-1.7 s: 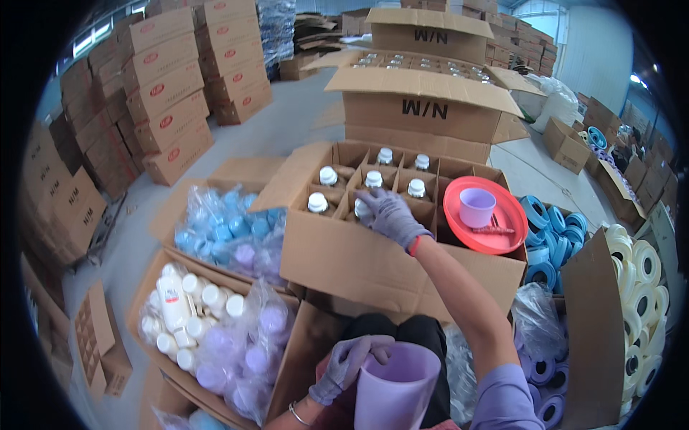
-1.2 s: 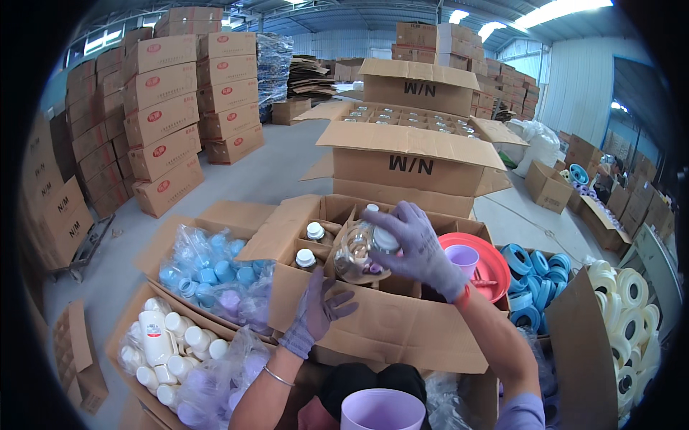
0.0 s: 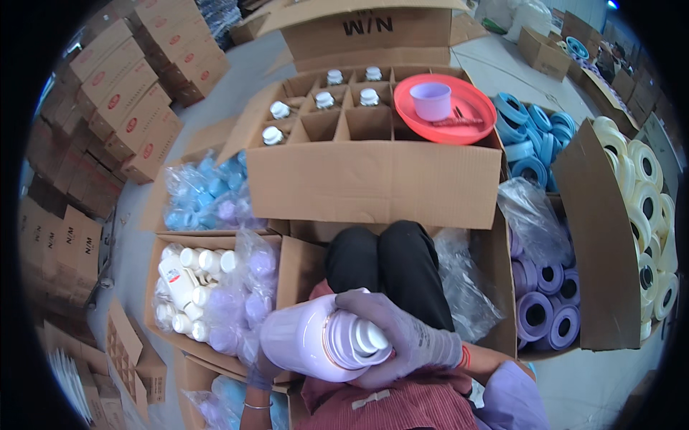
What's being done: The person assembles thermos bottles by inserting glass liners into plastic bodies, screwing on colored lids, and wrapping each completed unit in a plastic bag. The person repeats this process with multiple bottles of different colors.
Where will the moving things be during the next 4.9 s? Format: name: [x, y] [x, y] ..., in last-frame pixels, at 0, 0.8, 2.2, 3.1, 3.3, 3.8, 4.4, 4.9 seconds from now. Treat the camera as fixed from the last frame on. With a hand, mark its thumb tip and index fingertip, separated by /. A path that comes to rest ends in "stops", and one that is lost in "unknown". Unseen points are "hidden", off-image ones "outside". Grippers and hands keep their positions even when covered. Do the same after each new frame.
purple thermos body: [310, 339] [366, 311] [364, 329] [372, 335] [372, 336] [361, 337] [417, 358] [414, 309]
silver glass liner with white stopper: [350, 338] [347, 283] [367, 303] hidden hidden hidden hidden hidden
purple round screw-on base: hidden hidden [373, 240] [377, 286] [377, 288] [364, 289] [480, 331] [480, 283]
left hand: [300, 350]/[287, 320] [349, 296]/[352, 267] [367, 299]/[373, 240] [382, 330]/[382, 286] [388, 317]/[380, 280] [352, 264]/[363, 253] [388, 333]/[394, 322] [377, 305]/[384, 290]
right hand: [365, 379]/[349, 302] [438, 339]/[445, 312] [393, 233]/[384, 234] [376, 270]/[357, 259] [370, 264]/[351, 258] [397, 327]/[373, 302] [484, 317]/[476, 295] [482, 266]/[466, 245]

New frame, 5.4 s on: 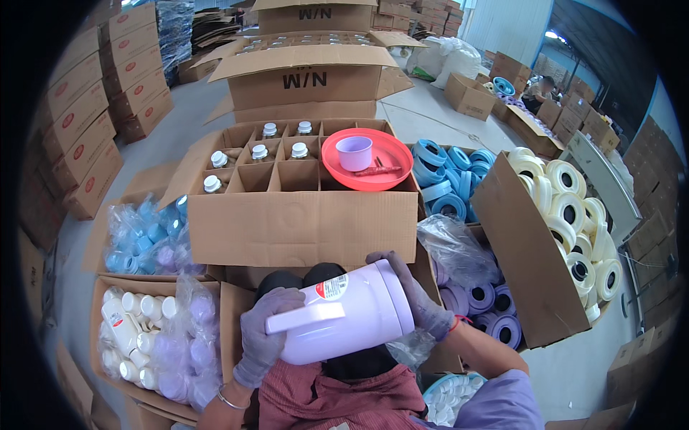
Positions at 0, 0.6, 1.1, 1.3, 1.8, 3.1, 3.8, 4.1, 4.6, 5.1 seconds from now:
purple thermos body: [340, 315] [317, 297] [269, 255] [230, 189] [238, 197] [259, 316] [274, 322] [266, 315] [324, 364] [324, 364]
purple round screw-on base: [395, 297] [373, 274] [286, 197] [196, 141] [185, 175] [287, 291] [325, 309] [303, 355] hidden hidden
small purple cup lid: [354, 153] [354, 153] [354, 153] [355, 153] [307, 222] hidden hidden [202, 243] [305, 302] [305, 302]
red two-pronged wrench: [378, 170] [378, 170] [378, 170] [378, 170] [378, 170] [372, 154] [338, 315] [374, 222] [380, 164] [380, 164]
clear plastic bag: [455, 247] [455, 247] [455, 247] [455, 247] [455, 247] [455, 247] [455, 247] [453, 247] [449, 248] [447, 271]
left hand: [293, 311]/[301, 304] [268, 289]/[275, 284] [213, 270]/[225, 262] [219, 242]/[228, 222] [242, 241]/[257, 219] [207, 301]/[221, 301] [230, 290]/[233, 287] [236, 270]/[230, 259] [266, 336]/[275, 311] [399, 280]/[404, 274]
right hand: [390, 256]/[368, 257] [363, 258]/[350, 229] [328, 184]/[333, 155] [351, 162]/[364, 140] [296, 249]/[302, 222] [374, 166]/[374, 158] [333, 333]/[335, 314] [369, 232]/[372, 220] [441, 207]/[450, 215] [414, 299]/[416, 300]

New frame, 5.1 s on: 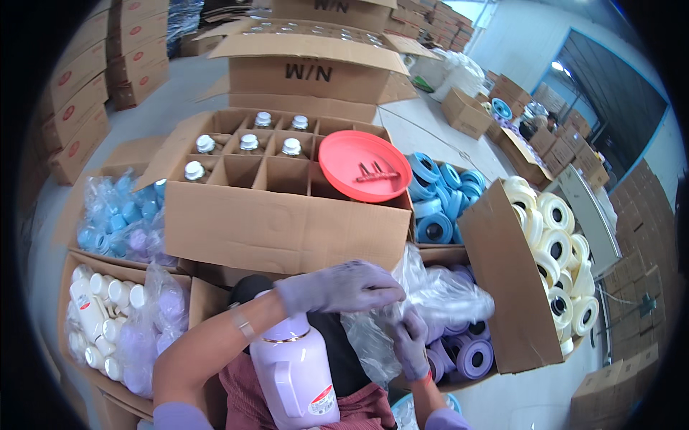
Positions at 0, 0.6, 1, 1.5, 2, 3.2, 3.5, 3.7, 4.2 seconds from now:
purple thermos body: [294, 376] [294, 376] [294, 376] [294, 376] [289, 385] [160, 173] [154, 184] [154, 184] hidden
small purple cup lid: [282, 320] [282, 320] [282, 320] [282, 320] [262, 328] [158, 154] [153, 171] [153, 171] hidden
clear plastic bag: [433, 298] [333, 252] [303, 263] [293, 321] [293, 358] [168, 163] [168, 178] [168, 178] hidden
small blue cup lid: hidden hidden hidden hidden hidden [155, 215] [150, 228] [147, 240] [135, 300]
left hand: [384, 303]/[388, 296] [313, 283]/[315, 257] [272, 327]/[272, 301] [255, 374]/[227, 349] [242, 355]/[233, 332] [181, 189]/[182, 190] [168, 198]/[161, 191] [163, 214]/[150, 202] [141, 303]/[110, 280]
right hand: [392, 318]/[395, 319] [321, 297]/[325, 268] [341, 312]/[341, 304] [335, 373]/[340, 363] [353, 402]/[348, 396] [170, 205]/[174, 199] [174, 208]/[174, 198] [173, 209]/[171, 200] [214, 149]/[198, 150]

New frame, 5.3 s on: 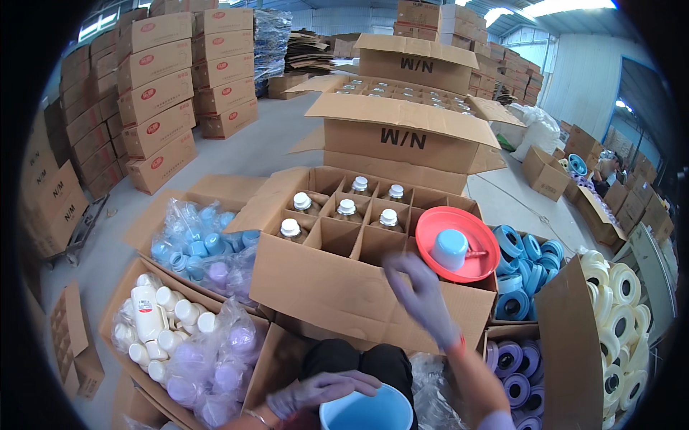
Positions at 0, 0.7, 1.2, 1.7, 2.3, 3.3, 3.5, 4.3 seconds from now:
blue thermos body: [366, 414] [382, 380] [382, 380] [314, 414] [326, 412] [370, 425] [372, 422] [377, 415]
silver glass liner with white stopper: [388, 221] [402, 192] [378, 287] [271, 391] [359, 402] [374, 402] [368, 395] [378, 406]
left hand: [353, 382]/[375, 386] [363, 264]/[376, 253] [322, 252]/[356, 243] [271, 398]/[272, 367] [341, 414]/[344, 360] [375, 400]/[360, 384] [366, 403]/[359, 391] [411, 339]/[420, 326]
right hand: [395, 278]/[394, 268] [402, 169]/[409, 152] [415, 354]/[429, 327] outside outside/[350, 371] [433, 422]/[433, 409] [507, 332]/[514, 321] [471, 325]/[493, 291]

